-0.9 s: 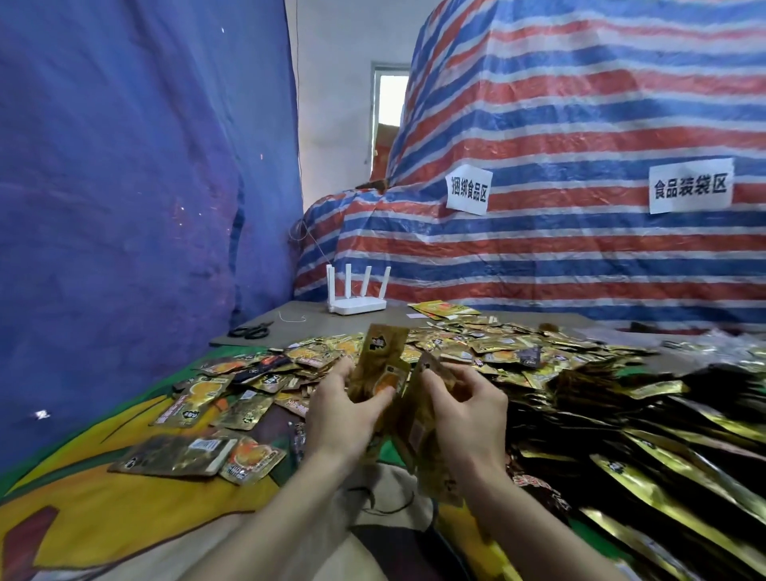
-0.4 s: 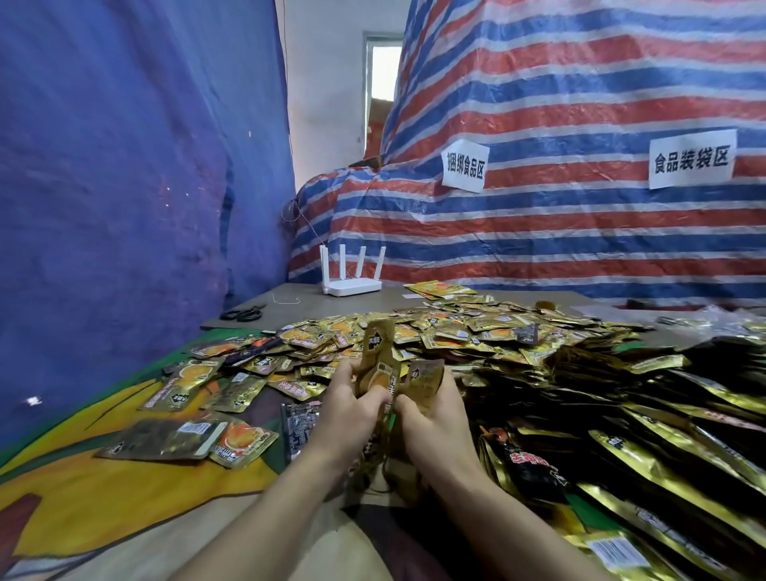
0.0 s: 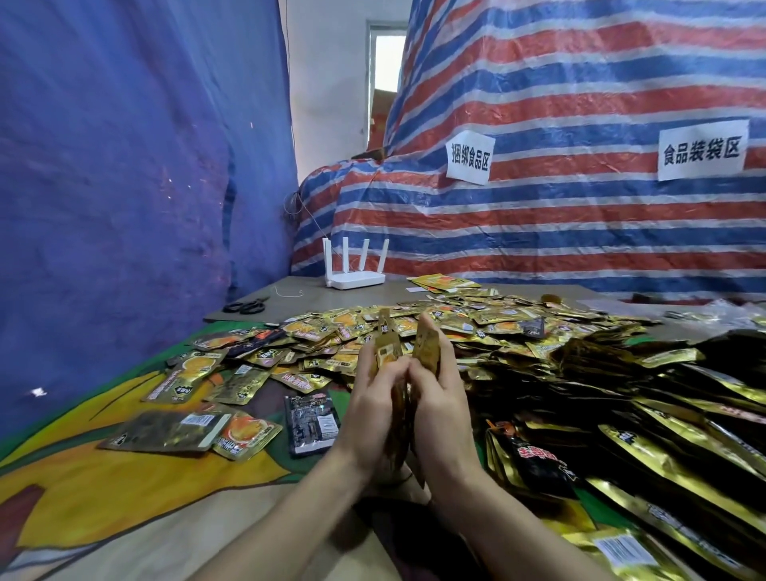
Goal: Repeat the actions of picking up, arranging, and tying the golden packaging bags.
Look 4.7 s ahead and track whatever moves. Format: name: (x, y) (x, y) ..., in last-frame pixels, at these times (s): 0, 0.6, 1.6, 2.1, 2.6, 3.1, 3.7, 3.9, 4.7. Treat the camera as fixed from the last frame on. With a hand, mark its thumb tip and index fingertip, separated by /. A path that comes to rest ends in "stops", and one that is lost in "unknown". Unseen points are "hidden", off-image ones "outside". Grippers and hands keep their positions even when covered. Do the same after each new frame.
stack of golden packaging bags: (403, 389) (408, 405) (404, 417) (471, 406) outside (734, 454) (682, 431) (616, 410) (354, 441)
thin yellow rubber band: hidden hidden hidden hidden hidden hidden outside outside (384, 396)
left hand: (413, 363)/(408, 346) (440, 394)/(402, 316) (450, 396)/(420, 336) (501, 411)/(511, 339) outside outside (718, 469)/(751, 373) (658, 434)/(676, 347) (378, 399)/(393, 394)
right hand: (403, 359)/(404, 315) (428, 359)/(402, 335) (414, 392)/(392, 394) (520, 402)/(516, 388) outside outside outside outside (388, 404)/(373, 381)

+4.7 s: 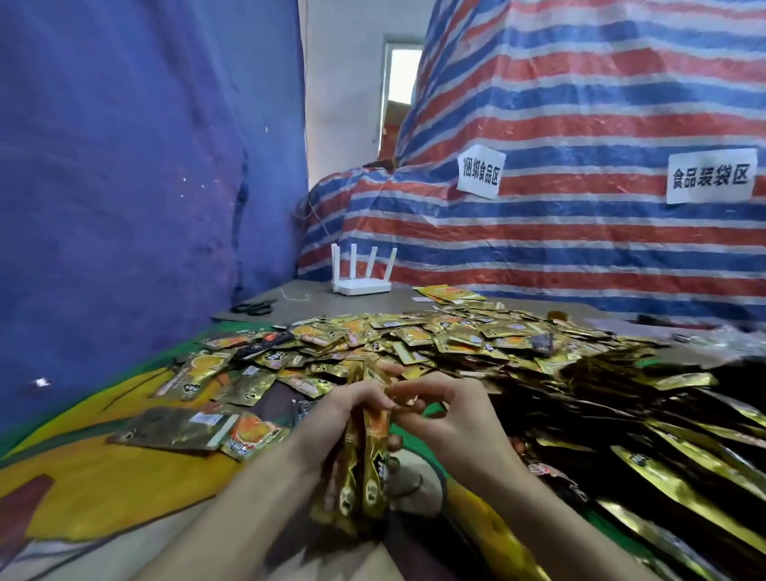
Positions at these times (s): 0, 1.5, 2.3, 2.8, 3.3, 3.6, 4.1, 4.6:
stack of golden packaging bags: (363, 449) (359, 432) (354, 403) (375, 405) (384, 411) (369, 409) (390, 427) (407, 412)
thin yellow rubber band: (395, 405) (428, 396) (368, 420) (377, 413) (371, 411) hidden hidden hidden
left hand: (389, 408)/(403, 403) (379, 390)/(407, 349) (363, 351)/(344, 324) (363, 348)/(371, 350) (361, 356)/(375, 358) (374, 355)/(376, 346) (394, 360)/(390, 358) (384, 353)/(403, 353)
right hand: (398, 413)/(385, 389) (458, 373)/(457, 381) (340, 472)/(361, 390) (352, 450)/(380, 391) (368, 443)/(390, 400) (364, 445)/(396, 419) (376, 457)/(389, 389) (390, 449)/(409, 379)

